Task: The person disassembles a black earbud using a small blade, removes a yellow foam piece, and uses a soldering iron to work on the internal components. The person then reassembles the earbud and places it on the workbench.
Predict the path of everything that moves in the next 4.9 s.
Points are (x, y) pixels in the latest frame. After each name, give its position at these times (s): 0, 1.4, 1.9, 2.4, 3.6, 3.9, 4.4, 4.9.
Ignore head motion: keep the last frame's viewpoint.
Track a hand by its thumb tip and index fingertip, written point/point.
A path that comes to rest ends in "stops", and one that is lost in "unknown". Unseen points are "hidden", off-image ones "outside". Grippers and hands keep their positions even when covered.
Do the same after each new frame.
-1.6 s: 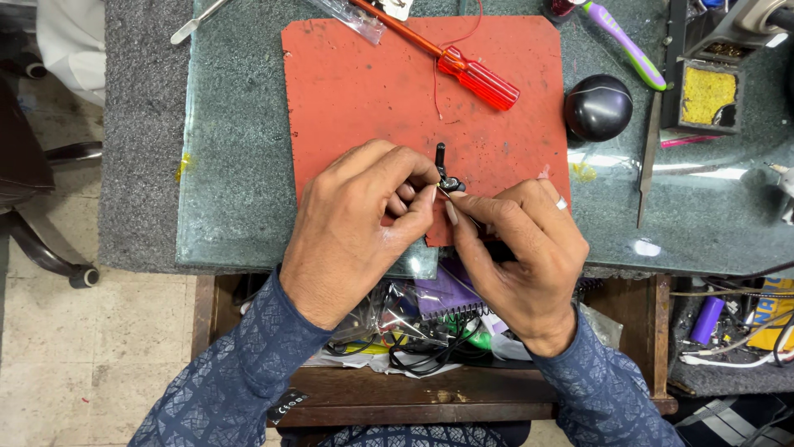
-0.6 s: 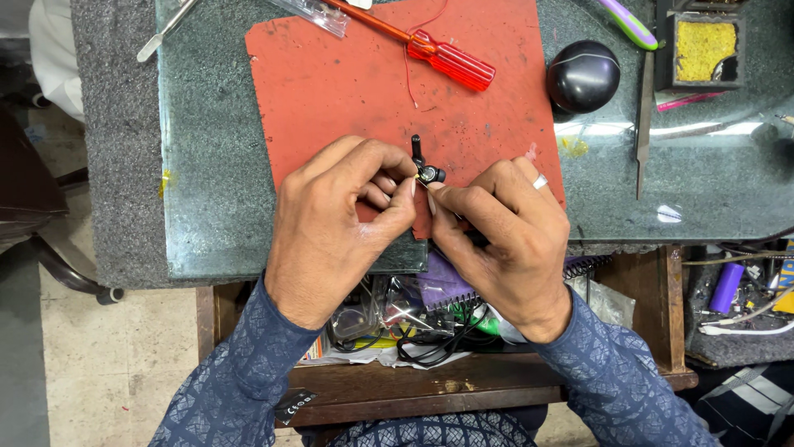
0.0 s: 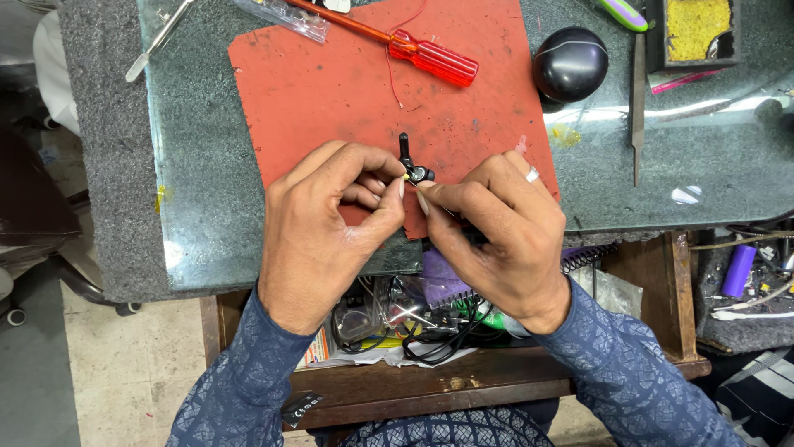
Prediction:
black earbud: (414, 170) (411, 165) (412, 166) (414, 168) (415, 165) (415, 166) (416, 166) (431, 164)
small scalpel blade: (414, 185) (416, 185) (416, 186) (416, 187) (416, 192) (416, 190) (416, 190) (456, 201)

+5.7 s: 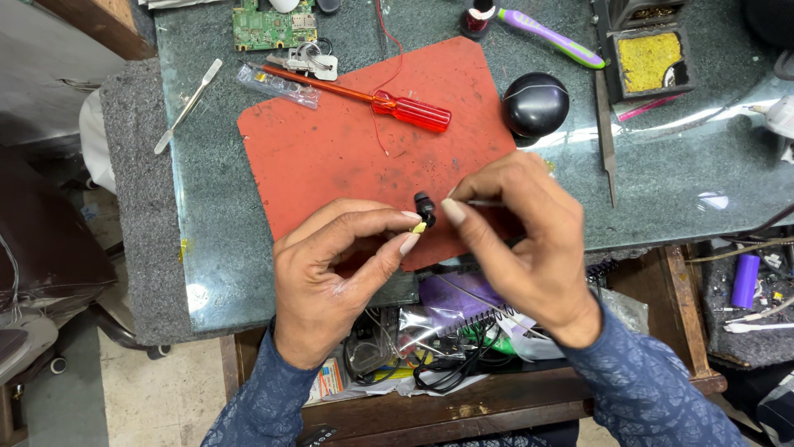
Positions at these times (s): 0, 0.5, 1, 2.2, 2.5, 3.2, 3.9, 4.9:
black earbud: (426, 209) (411, 207) (415, 213) (429, 239) (433, 243) (428, 241) (430, 253) (441, 257)
small scalpel blade: (478, 202) (458, 177) stops
yellow foam strip: (419, 228) (418, 226) (427, 232) (436, 253) (441, 252) (423, 235) (435, 243) (437, 248)
left hand: (405, 241)/(407, 219) (409, 236)/(402, 216) (418, 242)/(411, 223) (434, 266)/(417, 243) (434, 270)/(421, 244) (416, 245)/(407, 227) (432, 264)/(418, 238) (422, 265)/(413, 243)
right hand: (450, 207)/(462, 197) (451, 221)/(469, 189) (447, 236)/(479, 198) (454, 251)/(505, 246) (458, 244)/(506, 238) (457, 235)/(494, 204) (447, 240)/(503, 225) (455, 243)/(519, 232)

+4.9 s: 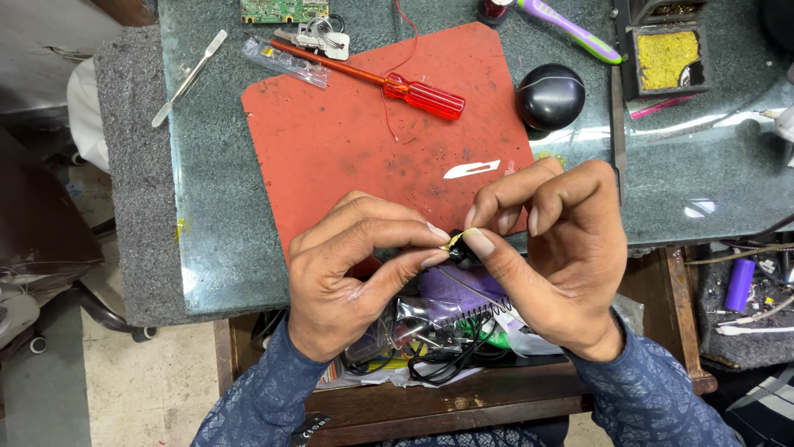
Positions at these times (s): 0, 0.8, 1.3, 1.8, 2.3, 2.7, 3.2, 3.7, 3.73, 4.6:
black earbud: (459, 248) (455, 221) (431, 191) (447, 203) (449, 214) (446, 215) (450, 217) (451, 221) (452, 222) (434, 219)
yellow foam strip: (455, 240) (460, 233) (439, 268) (605, 263) (596, 236) hidden hidden hidden hidden hidden
left hand: (438, 256)/(432, 233) (434, 245)/(429, 224) (413, 220)/(407, 202) (420, 224)/(417, 207) (425, 225)/(424, 211) (421, 223)/(419, 209) (425, 231)/(416, 205) (428, 237)/(418, 214) (428, 237)/(419, 214) (422, 230)/(414, 177)
right hand: (473, 235)/(543, 227) (480, 231)/(548, 227) (462, 263)/(534, 259) (622, 253)/(667, 220) (602, 223)/(661, 182) (516, 233)/(516, 175) (475, 230)/(483, 203) (479, 231)/(487, 207) (479, 230)/(488, 207) (453, 203)/(437, 191)

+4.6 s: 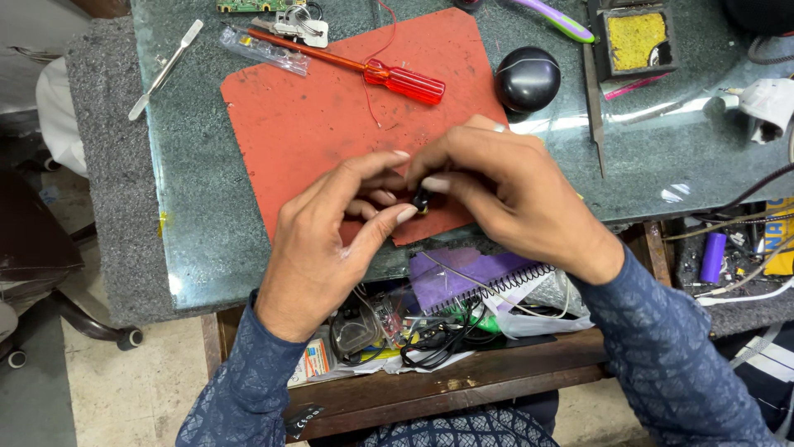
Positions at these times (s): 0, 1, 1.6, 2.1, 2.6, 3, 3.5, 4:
black earbud: (421, 199) (405, 203) (365, 175) stops
soldering iron: hidden hidden (582, 170) (479, 256) (471, 256) (472, 258) (467, 257) (466, 265)
left hand: (409, 210)/(399, 157) (405, 210)/(400, 191) (363, 182)/(353, 167) (367, 186)/(356, 170) stops
right hand: (439, 181)/(423, 170) (759, 11)/(724, 15) (561, 154)/(553, 125) (427, 230)/(446, 213) (419, 229)/(432, 213) (418, 229)/(429, 216) (416, 229)/(431, 220) (413, 234)/(427, 222)

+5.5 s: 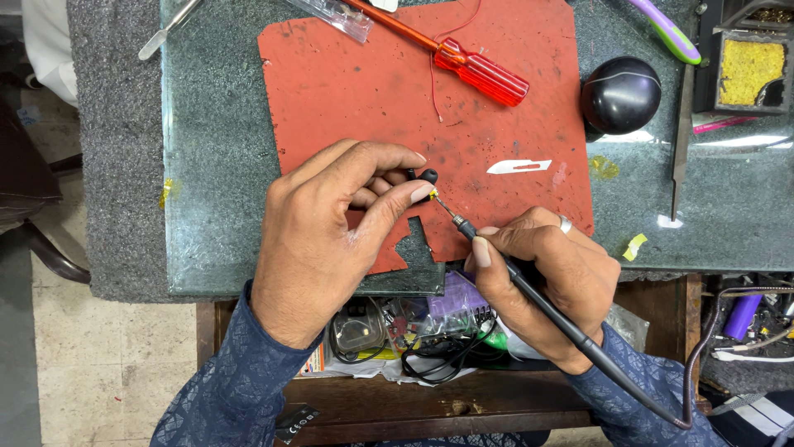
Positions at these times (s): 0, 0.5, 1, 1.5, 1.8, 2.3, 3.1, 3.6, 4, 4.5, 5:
black earbud: (424, 179) (425, 177) (424, 177) (423, 180) (424, 177) (425, 179) (426, 182) (427, 182) (434, 189) (470, 226) (486, 227)
soldering iron: (531, 292) (531, 290) (532, 293) (534, 292) (534, 292) (539, 289) (542, 288) (546, 288) (575, 256) (561, 268) (566, 261)
left hand: (425, 190)/(418, 166) (425, 189)/(418, 163) (431, 197)/(417, 152) (421, 205)/(419, 138) (419, 204)/(416, 115) (420, 206)/(417, 117) (417, 209)/(420, 120) (418, 208)/(421, 123) (420, 222)/(424, 121) (457, 255)/(474, 180) (470, 253)/(476, 222)
right hand: (476, 243)/(492, 244) (473, 240)/(495, 241) (472, 243)/(492, 242) (473, 244)/(492, 241) (473, 245)/(493, 242) (479, 242)/(498, 242) (478, 237)/(495, 242) (487, 237)/(504, 244) (526, 222)/(521, 205) (490, 243)/(502, 205) (500, 238)/(510, 220)

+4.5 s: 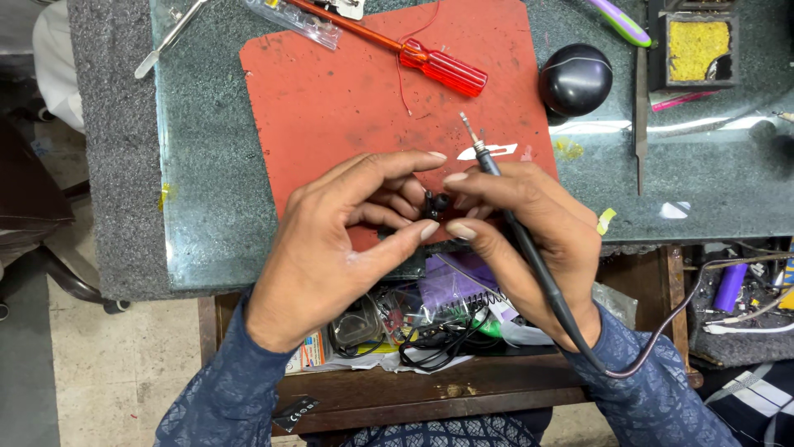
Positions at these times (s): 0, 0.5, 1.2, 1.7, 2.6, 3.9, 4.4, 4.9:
black earbud: (435, 204) (449, 203) (453, 199) (449, 202) (452, 200) (451, 205) (448, 208) (447, 212)
soldering iron: (521, 236) (525, 229) (539, 227) (544, 226) (546, 224) (541, 229) stops
left hand: (427, 231)/(435, 161) (436, 227)/(437, 197) (440, 223)/(432, 200) (447, 225)/(430, 187) (436, 217)/(434, 183) (439, 224)/(434, 187) (447, 230)/(445, 188) (448, 233)/(443, 192)
right hand: (457, 219)/(462, 182) (466, 215)/(471, 195) (473, 217)/(485, 196) (478, 218)/(493, 199) (482, 213)/(496, 194) (477, 222)/(492, 203) (472, 221)/(481, 199) (468, 226)/(481, 203)

